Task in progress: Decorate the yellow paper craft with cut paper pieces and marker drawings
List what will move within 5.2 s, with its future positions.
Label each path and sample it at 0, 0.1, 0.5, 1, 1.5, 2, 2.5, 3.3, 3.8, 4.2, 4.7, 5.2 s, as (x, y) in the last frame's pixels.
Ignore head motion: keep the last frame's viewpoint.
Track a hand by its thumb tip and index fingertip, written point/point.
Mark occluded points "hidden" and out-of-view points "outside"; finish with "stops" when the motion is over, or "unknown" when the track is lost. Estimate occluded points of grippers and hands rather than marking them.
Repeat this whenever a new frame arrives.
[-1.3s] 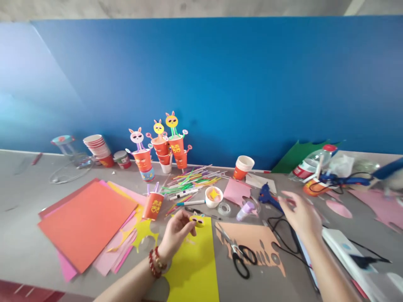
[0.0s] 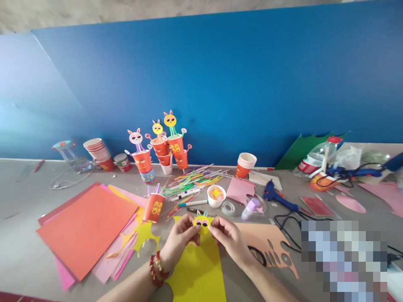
yellow paper bunny face: (202, 224) (203, 225) (202, 224) (202, 225) (203, 225) (203, 225) (203, 226) (207, 233) stops
left hand: (201, 224)/(195, 226) (202, 224)/(195, 226) (202, 225)/(195, 226) (201, 224)/(195, 227) (201, 223)/(196, 227) (201, 223)/(196, 227) (201, 224)/(196, 229) (197, 235)/(205, 235) stops
right hand: (209, 225)/(213, 232) (209, 225)/(213, 233) (209, 225)/(213, 233) (209, 226)/(214, 235) (209, 226)/(215, 235) (209, 226)/(215, 236) (210, 226)/(214, 234) (221, 235)/(219, 239) (222, 223)/(225, 227) (219, 221)/(220, 222) (220, 229)/(217, 233) (223, 233)/(216, 236)

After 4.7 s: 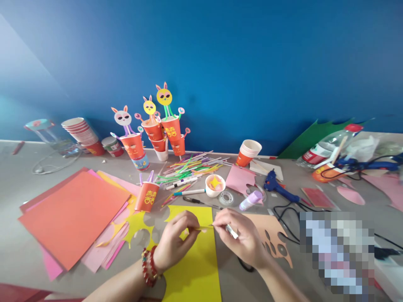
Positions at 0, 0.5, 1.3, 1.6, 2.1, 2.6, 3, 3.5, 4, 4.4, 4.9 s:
yellow paper bunny face: (203, 228) (204, 229) (203, 229) (204, 231) (206, 236) (210, 240) (210, 240) (210, 240) (202, 232) (203, 227) (207, 227)
left hand: (196, 228)/(199, 232) (195, 229)/(199, 232) (194, 227)/(198, 230) (196, 230)/(201, 233) (198, 234)/(204, 237) (200, 238)/(209, 239) (199, 236)/(208, 241) (200, 236)/(208, 241) (198, 230)/(205, 232) (197, 224)/(197, 226) (202, 226)/(197, 229)
right hand: (218, 225)/(215, 229) (222, 229)/(214, 234) (222, 232)/(221, 238) (218, 217)/(215, 216) (215, 219)/(215, 220) (211, 232)/(215, 231) (211, 229)/(213, 230) (210, 229)/(213, 234) (219, 216)/(216, 213) (215, 219)/(219, 220) (213, 218)/(217, 223)

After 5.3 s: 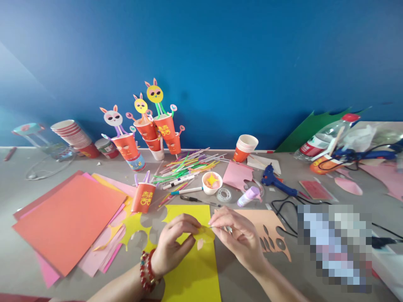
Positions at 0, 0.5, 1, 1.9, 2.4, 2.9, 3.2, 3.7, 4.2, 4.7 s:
yellow paper bunny face: (204, 232) (200, 232) (202, 228) (201, 226) (202, 226) (202, 226) (202, 225) (202, 225) (202, 224) (197, 230)
left hand: (193, 233)/(199, 235) (194, 230)/(196, 233) (199, 230)/(193, 234) (201, 224)/(192, 229) (201, 223)/(192, 227) (201, 223)/(192, 227) (201, 223)/(191, 227) (201, 223)/(191, 227) (201, 223)/(193, 226) (195, 230)/(196, 230)
right hand: (216, 226)/(214, 231) (213, 227)/(211, 232) (211, 224)/(213, 229) (208, 218)/(210, 223) (208, 217)/(211, 221) (206, 219)/(208, 218) (206, 218)/(207, 220) (205, 220)/(209, 221) (205, 219)/(208, 222) (208, 235)/(207, 239)

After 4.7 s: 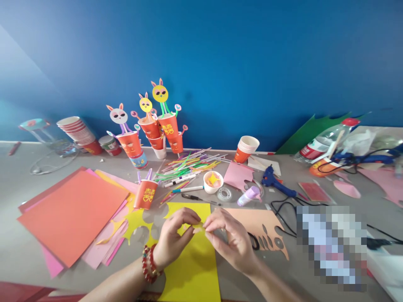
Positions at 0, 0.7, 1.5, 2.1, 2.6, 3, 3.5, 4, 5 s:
yellow paper bunny face: (199, 226) (201, 229) (204, 233) (203, 233) (202, 232) (201, 230) (201, 228) (201, 230) (203, 224)
left hand: (196, 226)/(197, 226) (190, 227)/(195, 227) (196, 230)/(203, 233) (192, 228)/(198, 231) (189, 228)/(196, 230) (189, 226)/(196, 228) (189, 226)/(195, 228) (195, 227)/(198, 229) (202, 222)/(194, 224)
right hand: (209, 231)/(209, 234) (217, 238)/(212, 227) (211, 240)/(207, 242) (216, 242)/(216, 250) (216, 243)/(211, 248) (216, 241)/(210, 247) (215, 240)/(208, 246) (213, 233)/(211, 238) (208, 217)/(212, 214)

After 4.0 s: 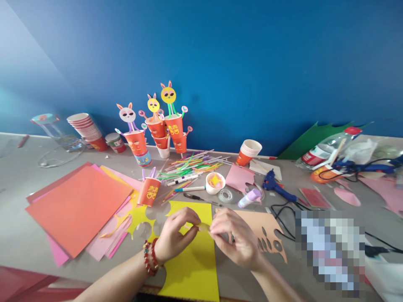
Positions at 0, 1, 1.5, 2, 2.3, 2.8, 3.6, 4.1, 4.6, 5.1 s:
left hand: (197, 225)/(200, 227) (204, 221)/(196, 222) (204, 220)/(195, 222) (196, 223)/(198, 223) (194, 226)/(198, 227) (192, 225)/(199, 227) (193, 226)/(199, 228) stops
right hand: (215, 231)/(213, 235) (211, 216)/(213, 213) (210, 215)/(213, 214) (215, 239)/(208, 242) (215, 243)/(208, 246) (215, 243)/(209, 248) (214, 243)/(211, 249) (215, 241)/(210, 248) stops

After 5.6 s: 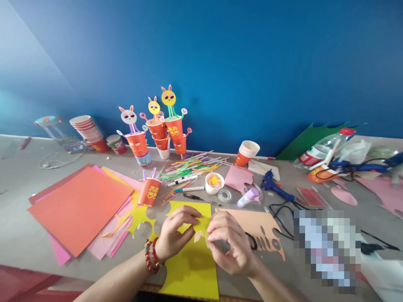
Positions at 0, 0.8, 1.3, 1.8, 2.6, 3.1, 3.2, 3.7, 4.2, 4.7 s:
blue hot glue gun: (272, 185) (272, 185) (272, 185) (272, 185) (272, 185) (272, 185) (272, 185) (272, 182) (308, 174) (284, 213)
right hand: (214, 240)/(209, 242) (214, 238)/(209, 242) (212, 239)/(209, 240) (213, 239)/(211, 239) (306, 208)/(316, 206) (278, 192)/(277, 184) (277, 191)/(276, 184) (274, 188)/(274, 183) (302, 175)/(295, 176) (276, 222)/(267, 225)

